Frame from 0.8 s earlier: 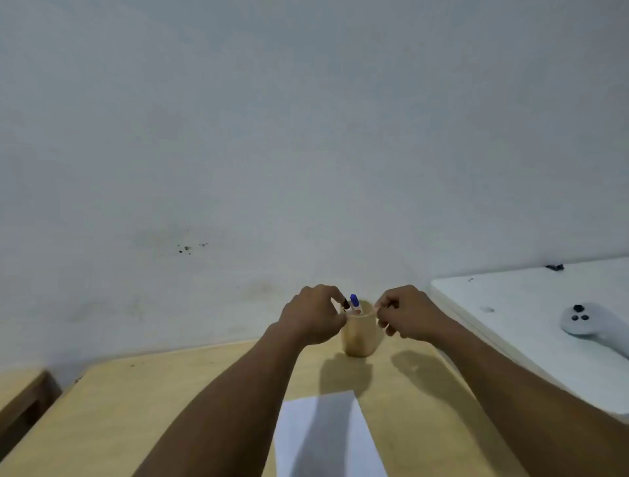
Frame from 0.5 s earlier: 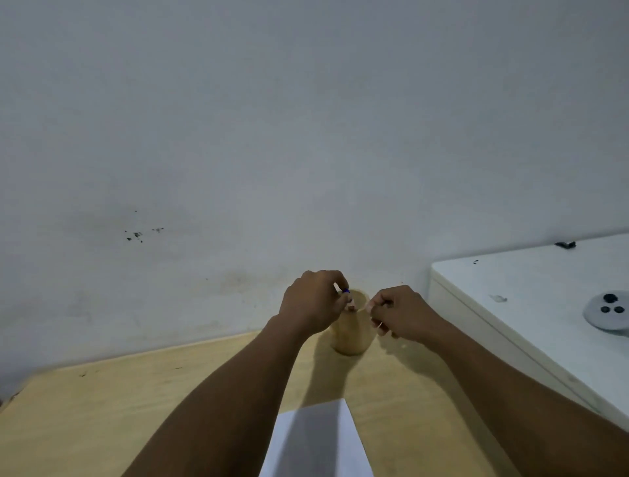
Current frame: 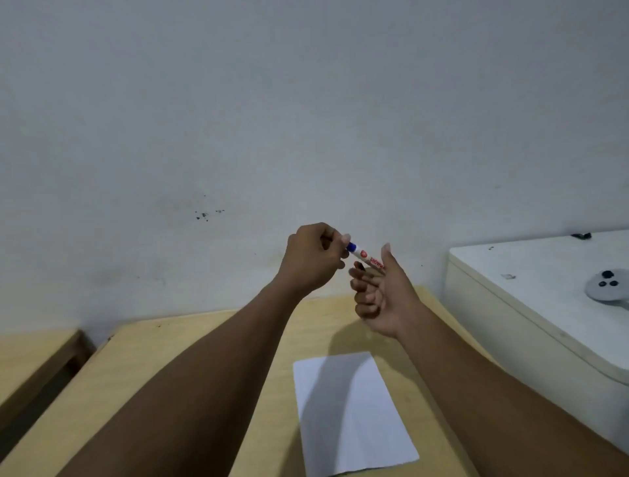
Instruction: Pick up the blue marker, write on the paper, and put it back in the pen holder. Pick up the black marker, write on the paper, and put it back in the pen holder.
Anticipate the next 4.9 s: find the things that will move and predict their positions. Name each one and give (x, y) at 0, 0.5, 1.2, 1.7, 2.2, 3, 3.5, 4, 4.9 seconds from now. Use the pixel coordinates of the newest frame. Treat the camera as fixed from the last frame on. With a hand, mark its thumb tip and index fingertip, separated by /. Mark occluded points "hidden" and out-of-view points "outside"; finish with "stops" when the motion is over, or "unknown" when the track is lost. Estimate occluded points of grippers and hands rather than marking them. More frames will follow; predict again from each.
blue marker: (368, 259) (353, 291) (327, 343) (327, 344) (367, 289) (359, 264) (364, 274) stops
black marker: (362, 271) (362, 271) (362, 271) (362, 271) (362, 271) (362, 271) (362, 271) (358, 268) (334, 333)
left hand: (344, 234)/(341, 245) (256, 348)/(255, 356) (304, 387)/(275, 349) (303, 386)/(275, 353) (292, 289)/(295, 296) (341, 250)/(343, 255) (359, 265)/(366, 253) (346, 245)/(342, 252) (275, 372)/(268, 371)
right hand: (380, 244)/(351, 275) (332, 287)/(331, 295) (302, 350)/(305, 357) (303, 353)/(305, 360) (344, 286)/(339, 287) (372, 251)/(365, 284) (396, 268)/(394, 286) (366, 261)/(358, 289) (311, 342)/(313, 349)

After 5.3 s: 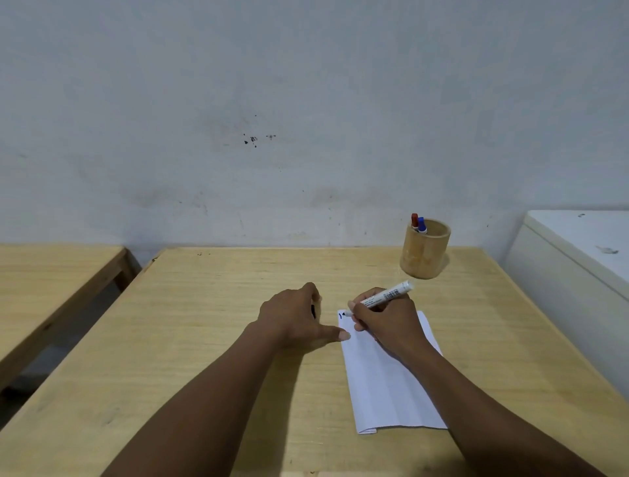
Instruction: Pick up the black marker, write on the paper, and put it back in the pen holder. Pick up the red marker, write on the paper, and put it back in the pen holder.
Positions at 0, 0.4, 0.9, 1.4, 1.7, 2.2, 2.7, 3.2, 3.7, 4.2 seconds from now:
black marker: (379, 298) (403, 284) (440, 220) (444, 219) (418, 202) (416, 219) stops
red marker: (415, 221) (415, 221) (415, 221) (415, 221) (415, 221) (415, 221) (404, 206) (381, 234) (383, 300) (403, 286)
left hand: (350, 335)/(318, 304) (325, 320)/(316, 313) (383, 210)/(385, 219) (410, 208)/(407, 216) (405, 182)/(401, 190) (409, 213)/(416, 200) (387, 186)/(388, 191) (310, 248)/(308, 268) (327, 324)/(322, 315) (320, 301)/(319, 303)
right hand: (353, 305)/(355, 309) (376, 284)/(374, 290) (411, 209)/(405, 215) (418, 203)/(414, 215) (468, 187)/(440, 221) (461, 219)/(451, 238) (412, 211)/(392, 240) (368, 232)/(354, 233) (359, 306)/(361, 308) (379, 285)/(378, 291)

